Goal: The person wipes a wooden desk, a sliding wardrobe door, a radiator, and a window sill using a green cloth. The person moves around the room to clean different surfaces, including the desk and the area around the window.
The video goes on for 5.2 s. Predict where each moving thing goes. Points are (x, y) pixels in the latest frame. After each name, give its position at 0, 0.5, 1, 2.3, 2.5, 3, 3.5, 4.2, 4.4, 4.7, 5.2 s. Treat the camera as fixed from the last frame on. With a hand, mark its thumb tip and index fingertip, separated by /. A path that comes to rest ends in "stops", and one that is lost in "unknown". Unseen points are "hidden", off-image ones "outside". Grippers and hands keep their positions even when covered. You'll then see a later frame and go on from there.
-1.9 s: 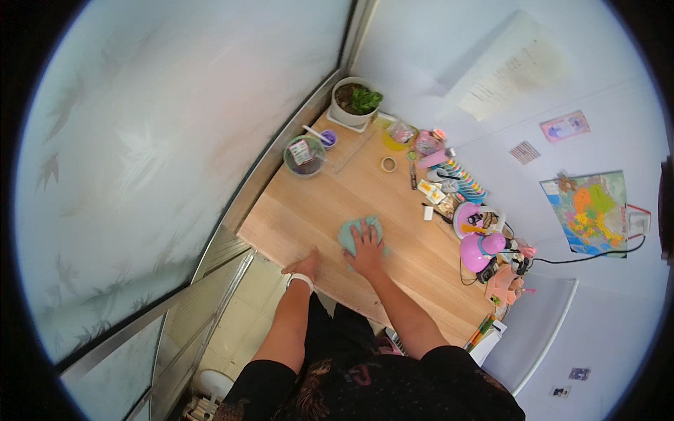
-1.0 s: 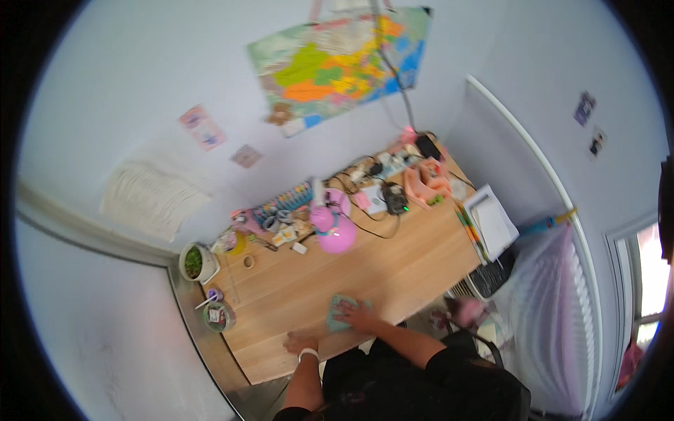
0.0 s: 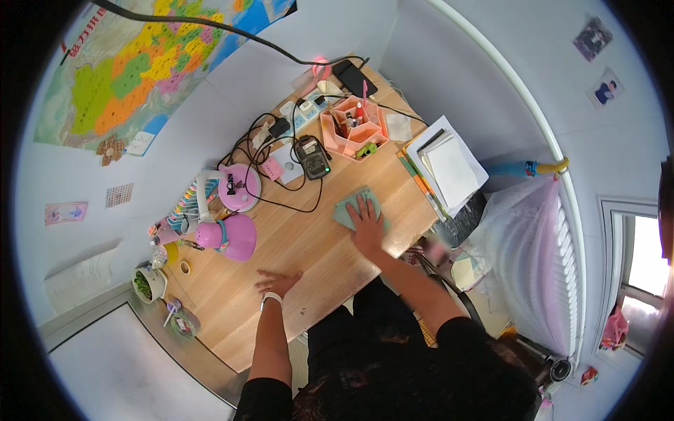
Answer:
green cloth: (360, 210) (349, 214) (338, 243) (327, 263) (332, 294) (301, 308) (290, 306) (256, 303) (272, 273) (289, 290) (313, 282)
left hand: (303, 273)/(255, 272) (304, 275)/(258, 273) (307, 273)/(261, 274) (305, 281)/(270, 272) (274, 317)/(248, 321) (262, 321)/(250, 345) (263, 321)/(251, 343) (266, 319)/(252, 342) (267, 319)/(254, 338) (266, 317)/(251, 327) (330, 294)/(318, 274)
right hand: (353, 231)/(348, 205) (341, 235)/(337, 214) (339, 265)/(324, 248) (333, 280)/(312, 266) (344, 308)/(319, 305) (317, 317)/(295, 322) (309, 319)/(288, 320) (273, 313)/(253, 313) (283, 284)/(262, 277) (299, 307)/(279, 295) (294, 329)/(290, 312)

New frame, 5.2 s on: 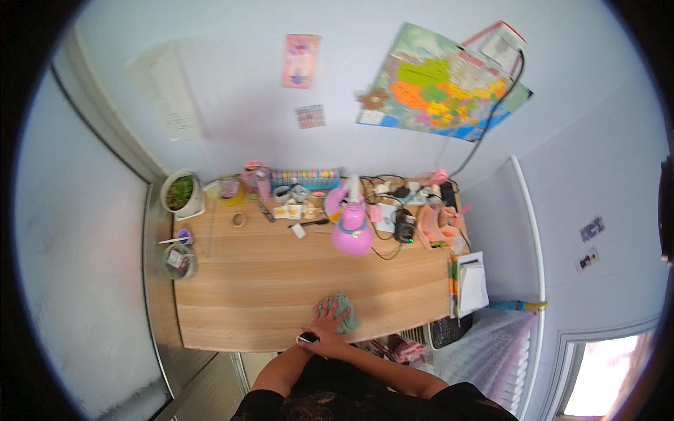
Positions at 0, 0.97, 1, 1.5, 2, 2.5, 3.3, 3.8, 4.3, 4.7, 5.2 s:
green cloth: (337, 314) (267, 332) (267, 331) (316, 315) (325, 307) (215, 315) (214, 314) (243, 312) (281, 283) (288, 299) (291, 283)
left hand: (342, 331)/(349, 308) (278, 346)/(280, 323) (275, 348)/(278, 324) (334, 335)/(336, 307) (340, 325)/(338, 300) (225, 306)/(202, 302) (229, 311)/(207, 298) (260, 308)/(237, 296) (302, 291)/(290, 268) (310, 310)/(297, 287) (310, 283)/(292, 263)
right hand: (302, 340)/(304, 325) (221, 349)/(233, 361) (217, 352)/(231, 366) (341, 312)/(338, 309) (401, 316)/(422, 311) (380, 306)/(402, 293) (339, 296)/(368, 278) (338, 297)/(367, 279) (337, 299)/(366, 281) (331, 303)/(360, 284) (362, 339)/(363, 326)

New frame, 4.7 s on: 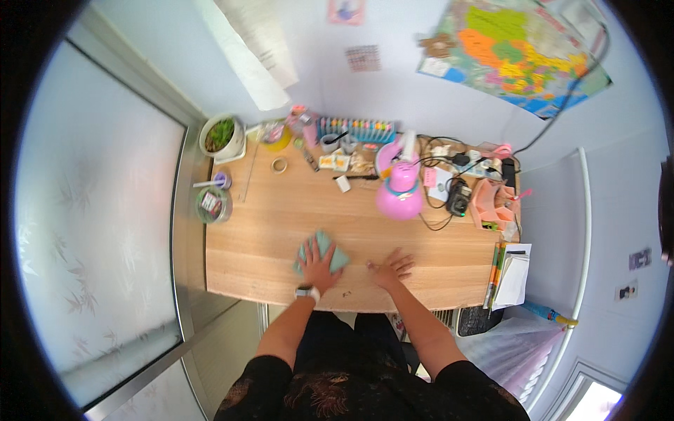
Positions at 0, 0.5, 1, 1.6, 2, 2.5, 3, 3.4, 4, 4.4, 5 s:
green cloth: (321, 255) (326, 237) (299, 279) (384, 285) (321, 260) (369, 261) (553, 300) (631, 336) hidden (611, 349) (551, 390)
left hand: (342, 270)/(333, 243) (347, 241)/(331, 217) (307, 302)/(314, 278) (384, 300)/(400, 281) (335, 265)/(332, 238) (388, 258)/(372, 249) (562, 304)/(564, 284) (620, 348)/(633, 347) unknown
right hand: (366, 264)/(400, 249) (389, 309)/(393, 295) (352, 353)/(351, 352) (322, 366)/(320, 365) (329, 360)/(327, 358) (342, 361)/(337, 358) (371, 352)/(367, 352) (401, 356)/(398, 355) (394, 354)/(390, 351) (389, 374)/(385, 372) (380, 381)/(377, 378)

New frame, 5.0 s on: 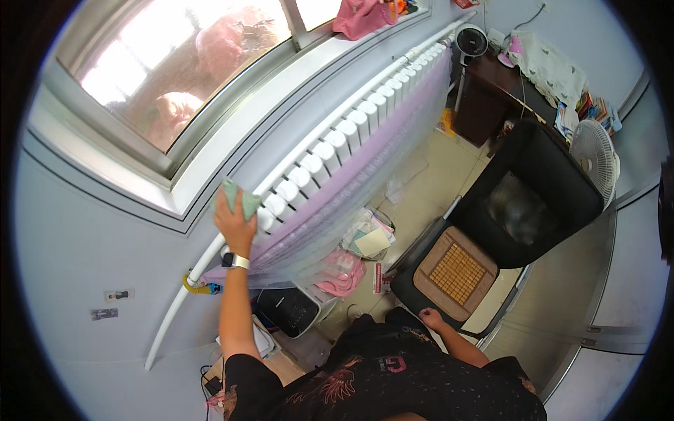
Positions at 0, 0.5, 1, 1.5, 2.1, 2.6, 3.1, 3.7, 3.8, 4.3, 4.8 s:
green cloth: (236, 202) (316, 149) (288, 172) (299, 157) (345, 113) (393, 69) (372, 83) (415, 60) (419, 59) (442, 43) (438, 42)
left hand: (251, 211)/(238, 188) (331, 154)/(325, 133) (289, 184)/(290, 158) (308, 166)/(302, 141) (353, 121)/(348, 98) (404, 76)/(394, 59) (381, 91)/(368, 73) (423, 64)/(420, 51) (428, 61)/(426, 49) (451, 45)/(447, 33) (434, 56)/(423, 47)
right hand: (419, 314)/(419, 316) (441, 342)/(441, 344) (418, 307)/(417, 307) (416, 320)/(419, 319) (423, 271)/(423, 276) (429, 208)/(429, 213) (438, 179)/(437, 183) (455, 167)/(456, 174) (465, 158)/(467, 163) (440, 84)/(438, 85) (438, 46)/(431, 38)

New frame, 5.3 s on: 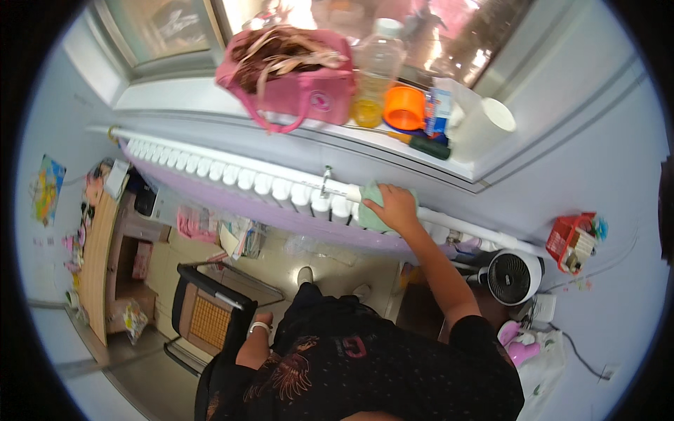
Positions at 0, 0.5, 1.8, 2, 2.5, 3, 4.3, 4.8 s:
green cloth: (383, 207) (435, 220) (454, 210) (403, 206) (426, 213) (369, 211) (368, 225) (324, 225)
left hand: (271, 313)/(272, 317) (281, 302)/(281, 300) (302, 298)/(301, 296) (304, 297)/(303, 295) (299, 301)/(298, 298) (294, 305)/(294, 302) (289, 304)/(288, 302) (279, 312)/(279, 310)
right hand: (366, 201)/(381, 187) (435, 203)/(443, 203) (452, 224)/(464, 208) (400, 221)/(410, 196) (437, 230)/(433, 207) (374, 229)/(366, 208) (378, 244)/(372, 217) (324, 237)/(314, 227)

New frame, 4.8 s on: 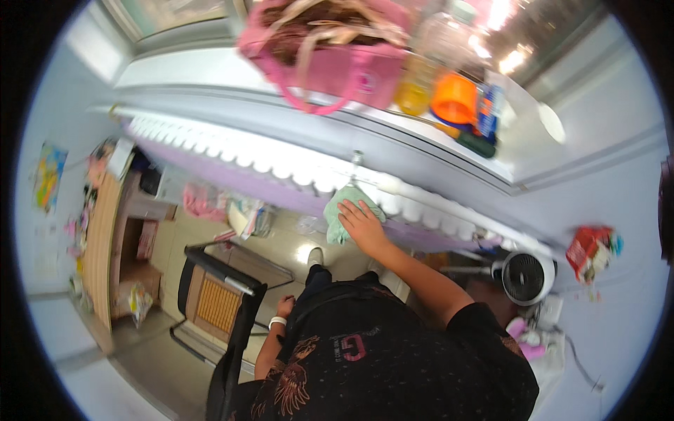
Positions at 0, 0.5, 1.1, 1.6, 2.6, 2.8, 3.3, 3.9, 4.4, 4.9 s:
green cloth: (352, 213) (454, 232) (497, 228) (516, 239) (501, 228) (429, 204) (391, 191) (490, 224) (435, 204) (471, 216)
left hand: (294, 296)/(294, 294) (314, 272)/(315, 269) (328, 269)/(328, 266) (362, 274)/(360, 269) (332, 294)/(325, 289) (327, 297)/(321, 293) (324, 259)/(324, 256) (516, 190)/(526, 186) (535, 182)/(545, 179) (544, 175)/(551, 176)
right hand: (351, 225)/(341, 214) (448, 247)/(455, 227) (479, 238)/(493, 219) (510, 251)/(514, 233) (490, 240)/(496, 220) (426, 217)/(423, 195) (387, 210)/(377, 196) (478, 238)/(487, 218) (426, 220)/(428, 202) (459, 227)/(468, 208)

